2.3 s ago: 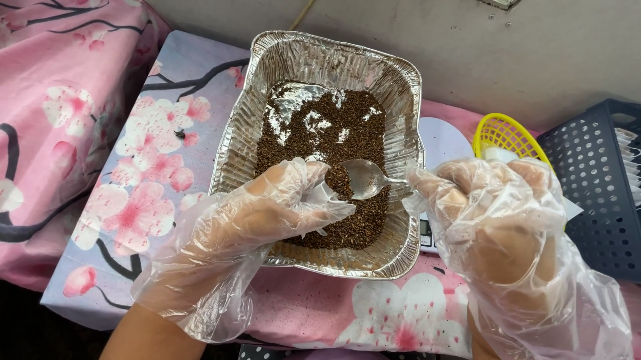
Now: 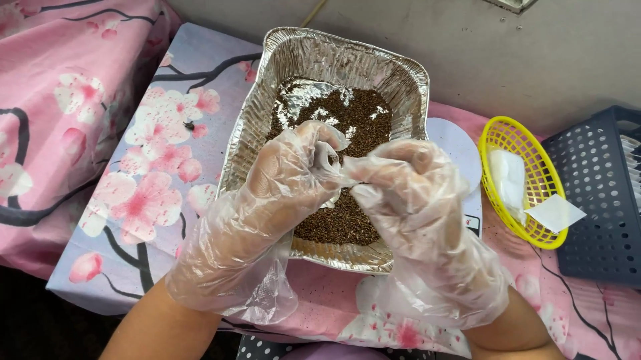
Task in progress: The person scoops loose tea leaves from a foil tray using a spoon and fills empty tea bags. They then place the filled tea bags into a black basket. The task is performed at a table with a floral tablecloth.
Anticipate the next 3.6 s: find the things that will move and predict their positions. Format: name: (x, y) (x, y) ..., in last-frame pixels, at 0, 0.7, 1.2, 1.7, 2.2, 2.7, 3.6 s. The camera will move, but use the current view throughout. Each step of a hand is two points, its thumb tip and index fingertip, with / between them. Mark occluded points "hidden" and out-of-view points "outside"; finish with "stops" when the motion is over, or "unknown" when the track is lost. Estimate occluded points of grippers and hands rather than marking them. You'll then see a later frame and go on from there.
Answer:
white tea bag: (327, 161) (336, 169) (338, 172) (340, 171) (365, 172) (370, 188) (345, 176)
left hand: (331, 160)/(344, 149) (340, 173)/(355, 167) (359, 172)/(357, 164) (363, 173)/(358, 160) (363, 190)/(351, 180) (332, 194)/(352, 195) (358, 190)/(356, 184)
right hand: (358, 182)/(354, 169) (370, 183)/(371, 162) (345, 174)/(349, 172) (347, 167)/(356, 176) (457, 177)/(465, 140) (392, 167)/(398, 168) (363, 187)/(370, 166)

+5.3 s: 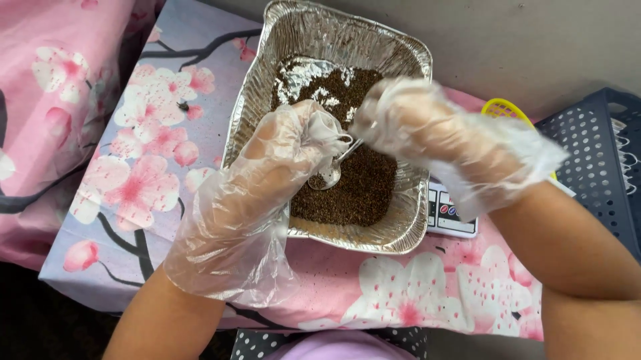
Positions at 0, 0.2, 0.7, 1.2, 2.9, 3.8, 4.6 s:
metal spoon: (339, 161) (345, 157) (354, 114) (361, 118) (397, 94) (406, 86) (408, 75)
white tea bag: (329, 135) (329, 127) (313, 109) (310, 109) (327, 136) (331, 135) (325, 125)
left hand: (344, 143)/(323, 150) (344, 139)/(326, 144) (251, 104)/(322, 100) (275, 106)/(285, 119) (305, 128)/(305, 134) (353, 147)/(321, 144) (347, 138)/(333, 137)
right hand: (402, 100)/(402, 93) (388, 115)/(366, 114) (366, 108)/(382, 120) (396, 113)/(409, 106) (446, 79)/(454, 75) (482, 43)/(518, 34) (439, 47)/(458, 55)

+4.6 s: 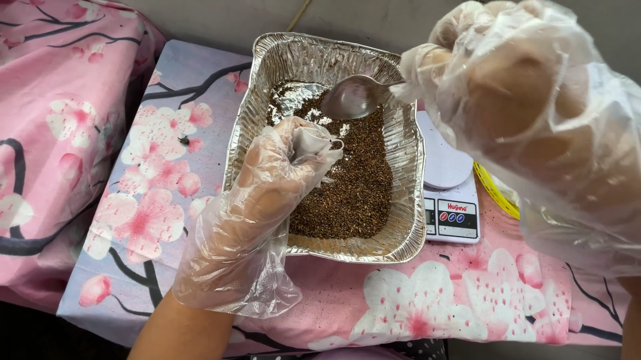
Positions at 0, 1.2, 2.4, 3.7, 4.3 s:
metal spoon: (384, 91) (382, 112) (383, 112) (355, 175) (355, 175)
white tea bag: (311, 144) (314, 152) (301, 134) (334, 134) (341, 136)
left hand: (333, 154)/(319, 154) (335, 163)/(327, 149) (324, 141)/(312, 139) (346, 159)/(339, 134) (345, 159)/(339, 130)
right hand: (412, 62)/(433, 67) (420, 94)/(423, 99) (405, 102)/(412, 108) (332, 123)/(366, 108) (350, 124)/(356, 139)

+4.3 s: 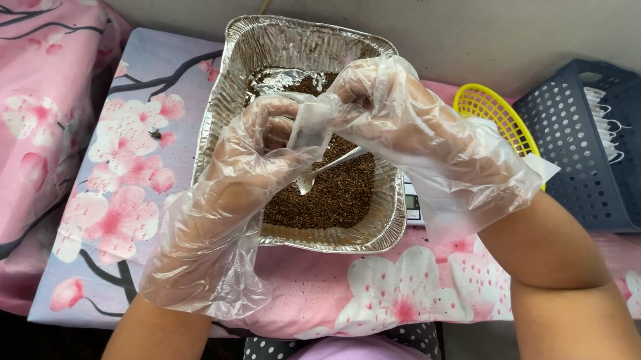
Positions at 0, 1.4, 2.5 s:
white tea bag: (311, 126) (472, 96) (483, 111)
left hand: (316, 150)/(310, 120) (295, 187)/(262, 178) (284, 151)/(267, 158)
right hand: (321, 113)/(329, 129) (487, 81)/(479, 106) (501, 102)/(494, 120)

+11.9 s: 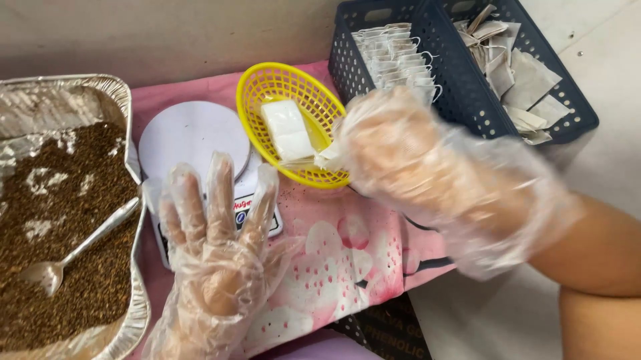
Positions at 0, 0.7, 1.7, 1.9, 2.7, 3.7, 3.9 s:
metal spoon: (80, 248) (80, 248) (80, 248) (80, 251) (93, 139) (85, 157) (82, 161)
white tea bag: (330, 157) (276, 139) outside outside outside outside outside
left hand: (305, 242)/(270, 180) (170, 325)/(65, 263) outside outside outside outside outside
right hand: (351, 151)/(360, 146) (265, 143)/(286, 130) (55, 202)/(104, 190) (132, 223)/(117, 220) (174, 134)/(173, 112) (158, 146)/(189, 134) (150, 147)/(186, 138)

